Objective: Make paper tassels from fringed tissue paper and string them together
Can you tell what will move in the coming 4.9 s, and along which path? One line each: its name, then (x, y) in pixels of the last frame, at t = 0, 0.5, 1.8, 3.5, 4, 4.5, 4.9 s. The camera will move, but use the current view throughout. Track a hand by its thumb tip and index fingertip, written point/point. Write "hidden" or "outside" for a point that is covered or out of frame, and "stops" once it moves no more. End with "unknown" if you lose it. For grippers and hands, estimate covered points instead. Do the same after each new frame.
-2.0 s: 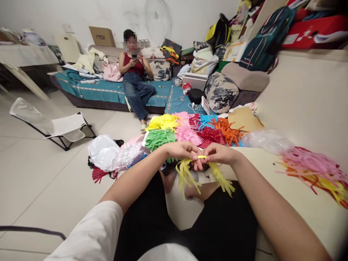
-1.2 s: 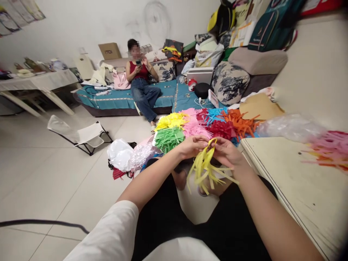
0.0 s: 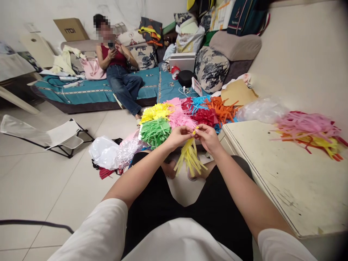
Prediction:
yellow tissue paper tassel: (190, 152) (188, 154) (191, 158) (190, 161) (191, 163) (190, 159) (175, 152)
left hand: (199, 138)/(193, 134) (196, 140)/(194, 136) (201, 140)/(196, 138) (209, 151)/(201, 155) (208, 151)/(203, 158) (205, 144)/(199, 148) (191, 141)/(187, 142)
right hand: (193, 130)/(196, 130) (195, 129)/(195, 129) (196, 134)/(200, 136) (262, 105)/(268, 103) (260, 112)/(260, 113) (254, 95)/(243, 103) (189, 130)/(194, 137)

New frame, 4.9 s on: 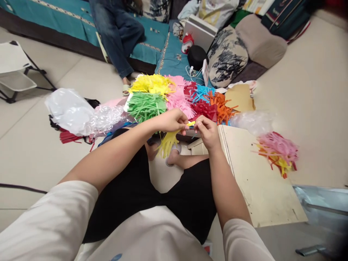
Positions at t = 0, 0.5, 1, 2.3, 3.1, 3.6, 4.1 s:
yellow tissue paper tassel: (170, 139) (169, 144) (171, 146) (170, 145) (183, 145) (207, 135) (294, 147)
left hand: (192, 132)/(186, 133) (190, 137)/(186, 136) (187, 137)/(185, 139) (188, 136)/(185, 137) (190, 132)/(185, 134) (195, 122)/(195, 115) (198, 136)/(198, 137)
right hand: (196, 121)/(195, 129) (195, 128)/(196, 135) (194, 131)/(194, 135) (190, 130)/(193, 131) (196, 128)/(197, 129) (226, 129)/(228, 129) (272, 146)/(276, 147)

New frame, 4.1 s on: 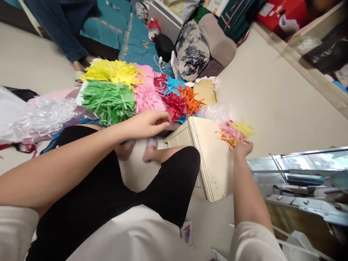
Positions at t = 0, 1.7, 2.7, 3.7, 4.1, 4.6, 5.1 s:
left hand: (169, 127)/(170, 128) (148, 120)/(146, 126) (149, 119)/(145, 124) (148, 121)/(144, 125) (150, 124)/(146, 128) (149, 123)/(144, 126) (151, 123)/(147, 126)
right hand: (230, 130)/(233, 131) (184, 73)/(183, 66) unknown

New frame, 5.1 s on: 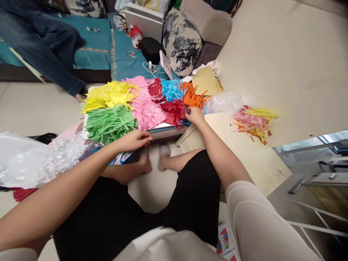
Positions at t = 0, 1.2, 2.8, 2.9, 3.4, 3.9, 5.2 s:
blue fringed tissue sheet: hidden (184, 115) (186, 111) (186, 112) (184, 110) (189, 105) (256, 183)
left hand: (154, 140)/(151, 143) (176, 118)/(178, 118) (182, 114)/(182, 114) (182, 113)/(181, 114) (181, 114)/(180, 115) (152, 106)/(153, 110) (251, 172)/(250, 165)
right hand: (185, 114)/(185, 112) (184, 117)/(182, 111) (186, 115)/(185, 106) (186, 114)/(185, 107) (187, 108)/(186, 105) (196, 101)/(193, 96) (256, 170)/(259, 171)

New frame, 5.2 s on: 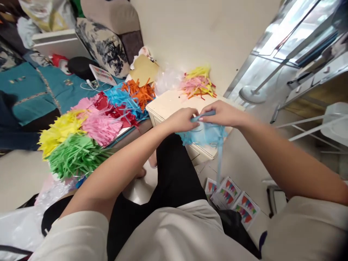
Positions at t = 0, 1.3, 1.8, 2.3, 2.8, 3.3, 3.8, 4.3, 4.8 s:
blue fringed tissue sheet: (204, 132) (199, 126) (192, 124) (191, 124) (199, 125) (202, 124) (199, 122) (198, 123) (196, 125)
left hand: (198, 125)/(196, 121) (188, 124)/(196, 123) (176, 116)/(184, 115) (155, 109)/(156, 110) (191, 127)/(195, 128) (197, 131)/(198, 122) (197, 134)/(195, 120) (191, 130)/(193, 127) (192, 127)/(188, 131)
right hand: (196, 122)/(202, 121) (201, 127)/(205, 127) (204, 128)/(206, 129) (205, 129)/(205, 130) (206, 128)/(207, 130) (230, 110)/(226, 102) (205, 132)/(199, 131) (206, 128)/(203, 130) (201, 124)/(201, 127)

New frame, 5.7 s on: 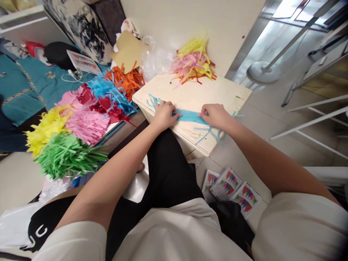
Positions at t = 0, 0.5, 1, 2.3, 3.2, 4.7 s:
left hand: (179, 115)/(175, 116) (177, 114)/(179, 109) (192, 130)/(191, 116) (183, 115)/(186, 116) (181, 116)/(186, 117) (183, 119)/(186, 114)
right hand: (198, 114)/(202, 116) (199, 114)/(202, 117) (202, 110)/(202, 110) (198, 122)/(199, 114) (201, 118)/(199, 116) (201, 114)/(196, 113)

